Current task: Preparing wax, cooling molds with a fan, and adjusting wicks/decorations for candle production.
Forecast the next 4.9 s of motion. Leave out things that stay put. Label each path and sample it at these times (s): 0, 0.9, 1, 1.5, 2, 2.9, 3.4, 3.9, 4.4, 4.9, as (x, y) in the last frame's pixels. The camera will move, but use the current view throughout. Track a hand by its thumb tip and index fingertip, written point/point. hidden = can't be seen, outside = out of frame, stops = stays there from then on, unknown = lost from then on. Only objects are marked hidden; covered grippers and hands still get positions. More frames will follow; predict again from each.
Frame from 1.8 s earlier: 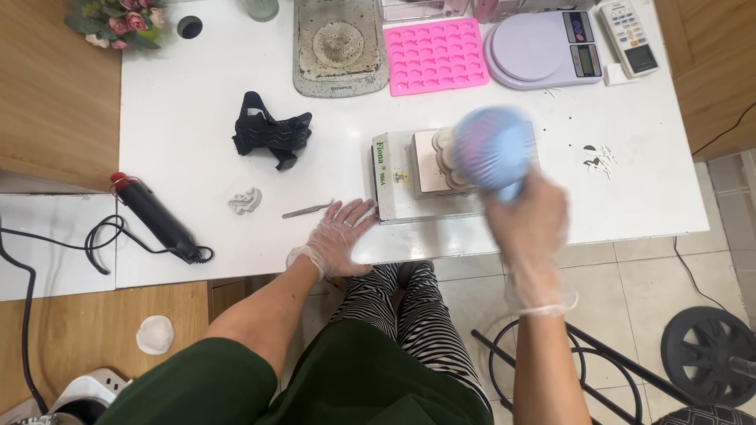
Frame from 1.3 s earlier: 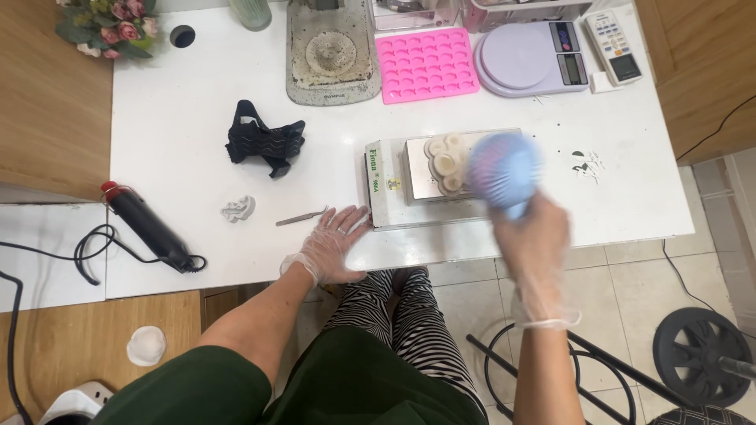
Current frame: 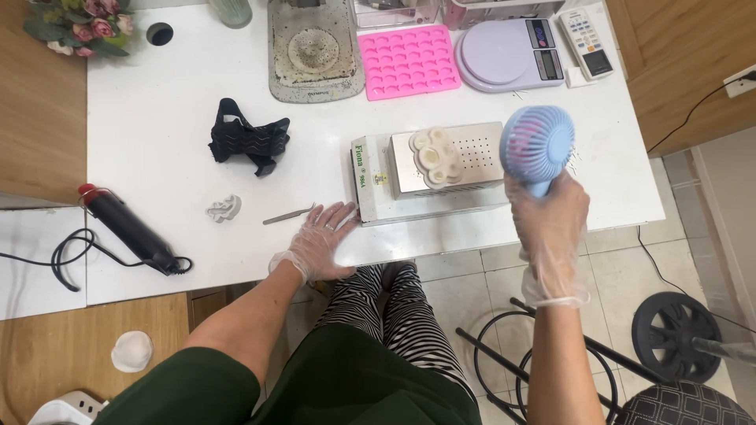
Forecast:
light blue handheld fan: (537, 153) (484, 178) (515, 162) (533, 156) (523, 144) (491, 139) stops
bunch of small dark scraps: (564, 153) (564, 153) (564, 153) (564, 153) (564, 153) hidden hidden hidden (535, 139) hidden
left hand: (352, 273)/(358, 216) (352, 272)/(357, 214) (350, 272)/(355, 216) (351, 272)/(355, 214) (347, 268)/(349, 214) (334, 274)/(317, 241) (400, 304)/(384, 288) (423, 302)/(407, 291) (436, 292)/(419, 281) (506, 265)/(509, 272)
right hand: (509, 176)/(522, 168) (474, 209)/(490, 191) (490, 187)/(505, 182) (498, 182)/(515, 172) (513, 162)/(528, 158) (504, 116)/(512, 100) (484, 91)/(487, 93) (484, 110)/(482, 87) (516, 127)/(508, 122) (543, 185)/(531, 165)

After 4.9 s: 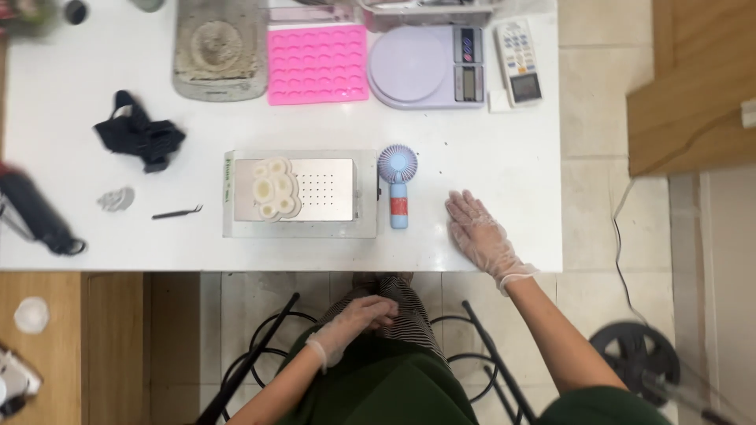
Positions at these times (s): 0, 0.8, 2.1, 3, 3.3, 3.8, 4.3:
left hand: (387, 303)/(396, 307) (438, 263)/(467, 277) (282, 341)/(271, 356) (200, 291)/(206, 281) (180, 309)/(194, 297) (176, 365)/(197, 349) (187, 303)/(201, 286)
right hand: (452, 225)/(449, 200) (463, 281)/(454, 266) (372, 349)/(369, 346) unknown

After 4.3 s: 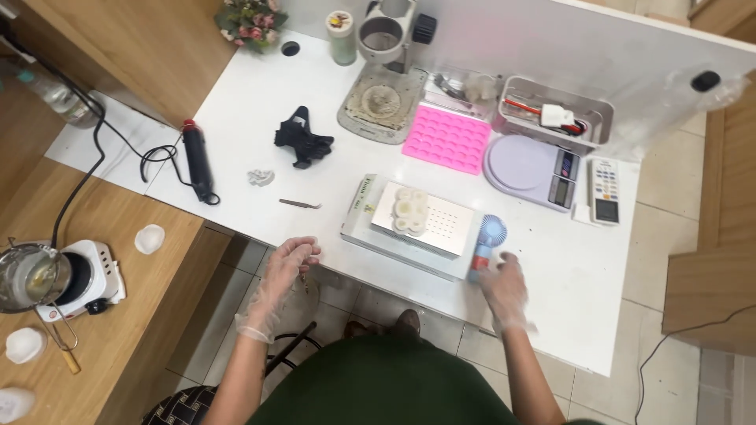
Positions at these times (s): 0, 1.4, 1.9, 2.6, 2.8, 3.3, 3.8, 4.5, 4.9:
light blue handheld fan: (487, 244) (483, 222) (464, 221) (471, 223) (495, 251) (491, 285) (470, 270) stops
curved metal tweezers: (300, 204) (300, 204) (300, 204) (308, 221) (322, 225) (363, 236) (419, 251) (448, 214) (444, 216)
left hand: (306, 248)/(314, 244) (383, 238)/(398, 182) (377, 235)/(384, 173) (301, 219)/(302, 210) (305, 213)/(305, 210) (339, 190)/(338, 191) (408, 224)/(411, 228) (400, 253)/(394, 190) (402, 249)/(399, 194)
right hand: (479, 270)/(499, 259) (446, 241)/(463, 229) (435, 239)/(450, 232) (436, 249)/(452, 239) (461, 270)/(478, 266) (470, 295)/(498, 299) (403, 248)/(410, 229) (429, 203)/(426, 200) (426, 204)/(423, 198)

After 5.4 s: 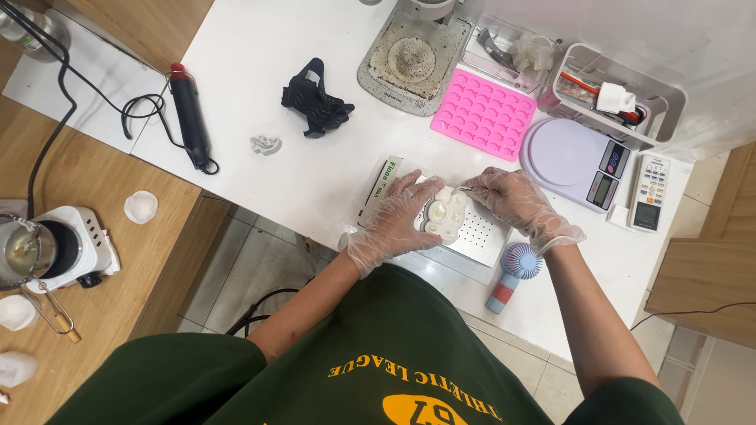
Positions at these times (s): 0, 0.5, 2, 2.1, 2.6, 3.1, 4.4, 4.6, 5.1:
curved metal tweezers: (472, 189) (477, 191) (476, 192) (476, 193) (475, 192) (471, 189) (355, 192) (343, 184) (353, 178)
left hand: (437, 243)/(441, 182) (438, 244)/(441, 186) (437, 243)/(440, 186) (437, 243)/(440, 186) (436, 242)/(439, 186) (439, 199)/(434, 164) outside outside outside
right hand: (471, 195)/(466, 187) (472, 196)/(464, 189) (474, 198)/(466, 189) (474, 198)/(465, 190) (473, 199)/(464, 191) (471, 192)/(462, 183) (375, 193)/(368, 172) (368, 186)/(363, 174) (377, 182)/(375, 170)

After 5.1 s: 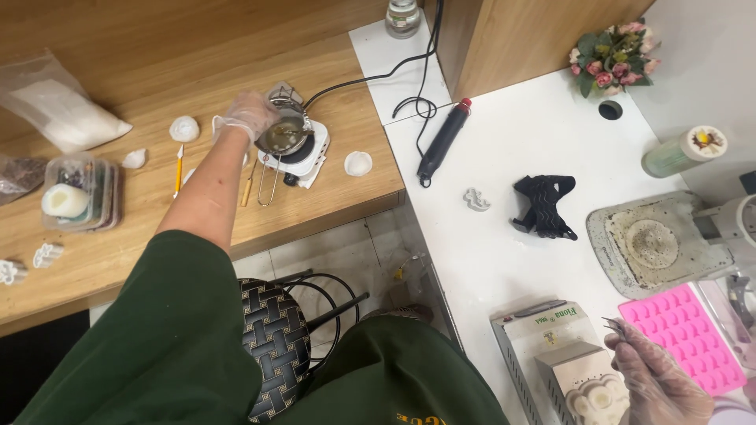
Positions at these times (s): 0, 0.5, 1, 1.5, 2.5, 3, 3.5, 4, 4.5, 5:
curved metal tweezers: (622, 333) (630, 335) (629, 337) (629, 337) outside outside (672, 404) (672, 404) (667, 404) outside
left hand: (278, 118)/(276, 113) (273, 122)/(278, 118) (269, 120)/(275, 114) (268, 118)/(270, 105) (514, 256)/(518, 250) (636, 385)/(651, 392) (618, 370)/(641, 383) (620, 373)/(638, 382) (619, 375)/(637, 382) (653, 405)/(645, 395)
right hand: (621, 346)/(626, 335) (629, 349)/(633, 339) (630, 353)/(632, 341) (631, 353)/(630, 342) outside outside (673, 412)/(667, 399) (680, 414)/(675, 402) (670, 411)/(666, 399) outside

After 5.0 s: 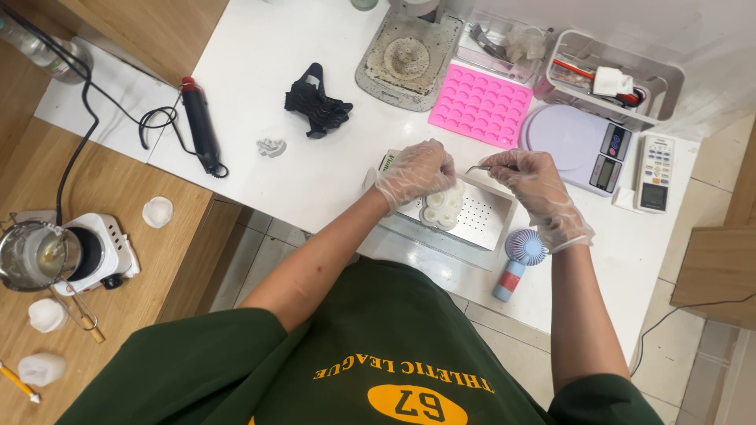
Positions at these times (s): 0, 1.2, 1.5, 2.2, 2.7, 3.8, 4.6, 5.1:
curved metal tweezers: (486, 168) (466, 218) (465, 221) (460, 234) (439, 234) (504, 164) (536, 227) (516, 208)
left hand: (451, 181)/(446, 179) (445, 235)/(452, 239) (442, 232)/(450, 237) (441, 238)/(450, 239) (396, 240)/(408, 248) outside (289, 199)/(282, 183) (398, 213)/(394, 185)
right hand: (492, 174)/(483, 168) (472, 223)/(465, 215) (469, 226)/(461, 219) (463, 238)/(457, 231) (449, 241)/(442, 231) (516, 168)/(509, 160) (539, 242)/(543, 236) (519, 220)/(516, 222)

